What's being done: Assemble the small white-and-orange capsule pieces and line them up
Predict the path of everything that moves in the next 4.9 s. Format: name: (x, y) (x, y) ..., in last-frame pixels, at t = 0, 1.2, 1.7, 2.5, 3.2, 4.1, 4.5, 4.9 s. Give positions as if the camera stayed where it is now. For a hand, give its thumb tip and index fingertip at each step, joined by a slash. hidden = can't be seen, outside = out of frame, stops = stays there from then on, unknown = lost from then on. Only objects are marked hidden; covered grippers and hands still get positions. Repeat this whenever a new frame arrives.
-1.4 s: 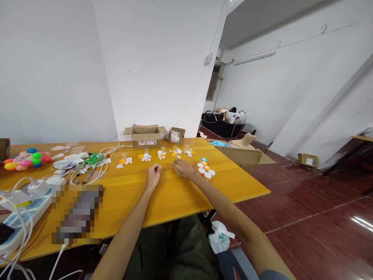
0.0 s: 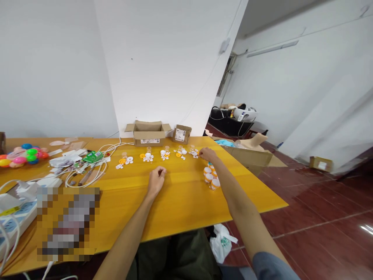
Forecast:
white round capsule piece: hidden hidden hidden hidden (209, 178) (188, 183) (174, 179) (157, 175)
left hand: (164, 170)/(166, 174) (164, 172)/(166, 174) (151, 172)/(147, 171) (137, 164)/(134, 158) (134, 160)/(131, 154) (136, 164)/(134, 157) (149, 172)/(150, 166) (160, 175)/(160, 176)
right hand: (201, 155)/(197, 157) (201, 165)/(207, 174) (202, 174)/(204, 175) (202, 179)/(203, 175) (206, 177)/(207, 177) (182, 185)/(182, 181) (169, 186)/(169, 177) (152, 182)/(159, 172)

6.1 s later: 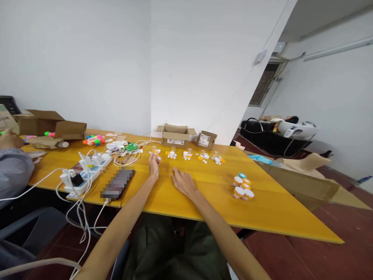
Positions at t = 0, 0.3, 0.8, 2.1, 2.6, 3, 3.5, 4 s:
left hand: (156, 153)/(158, 155) (156, 154)/(158, 157) (157, 155)/(158, 158) (169, 158)/(171, 159) (180, 167)/(178, 165) (179, 164)/(176, 169) stops
right hand: (172, 176)/(171, 175) (168, 179)/(168, 179) (181, 172)/(180, 172) (189, 177)/(189, 179) (177, 172)/(176, 170) (176, 172)/(177, 169) (176, 170)/(178, 166) (177, 170)/(178, 166)

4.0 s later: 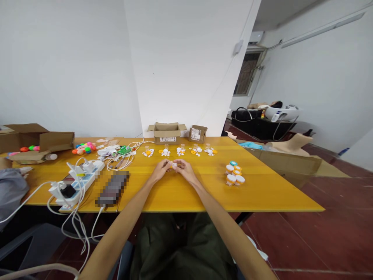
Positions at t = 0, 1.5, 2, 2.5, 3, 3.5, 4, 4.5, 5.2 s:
left hand: (173, 163)/(171, 167) (157, 157)/(156, 162) (161, 156)/(161, 162) (173, 163)/(172, 162) (173, 162)/(173, 162) (173, 162)/(170, 168) stops
right hand: (171, 167)/(172, 164) (177, 166)/(176, 164) (183, 189)/(179, 184) (171, 162)/(172, 166) (171, 168)/(174, 165) (172, 168)/(174, 164) (172, 166)/(173, 166) (171, 166)/(172, 166) (170, 170)/(173, 167)

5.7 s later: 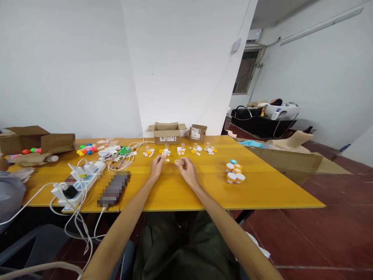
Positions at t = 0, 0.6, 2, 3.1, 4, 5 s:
left hand: (166, 156)/(163, 162) (169, 158)/(167, 160) (178, 174)/(172, 168) (178, 174)/(173, 169) (178, 174)/(175, 169) (178, 173)/(176, 167)
right hand: (177, 163)/(177, 162) (178, 165)/(179, 163) (172, 168)/(170, 168) stops

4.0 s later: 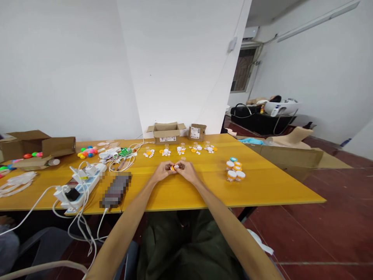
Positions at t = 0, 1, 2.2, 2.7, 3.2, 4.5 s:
white round capsule piece: (176, 166) (177, 166) (176, 168) (176, 166) (179, 163) (183, 159)
left hand: (179, 173)/(175, 169) (179, 172)/(177, 167) (178, 174)/(177, 169) (179, 174)/(176, 168) (174, 172)/(173, 166) (169, 171)/(171, 164)
right hand: (173, 168)/(173, 168) (173, 167)/(174, 167) (173, 169)/(174, 170) (173, 167)/(174, 168) (176, 164)/(175, 162) (180, 160)/(179, 159)

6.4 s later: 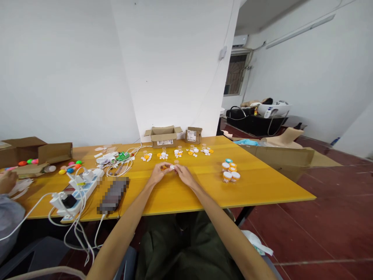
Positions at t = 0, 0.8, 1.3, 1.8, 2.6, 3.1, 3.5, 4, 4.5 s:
right hand: (172, 166)/(174, 174) (173, 165)/(173, 174) (175, 164)/(174, 170) (172, 168)/(170, 169) (172, 168)/(169, 170) (173, 166)/(173, 172) (174, 165)/(175, 173) (177, 162)/(176, 166) (181, 170)/(179, 170)

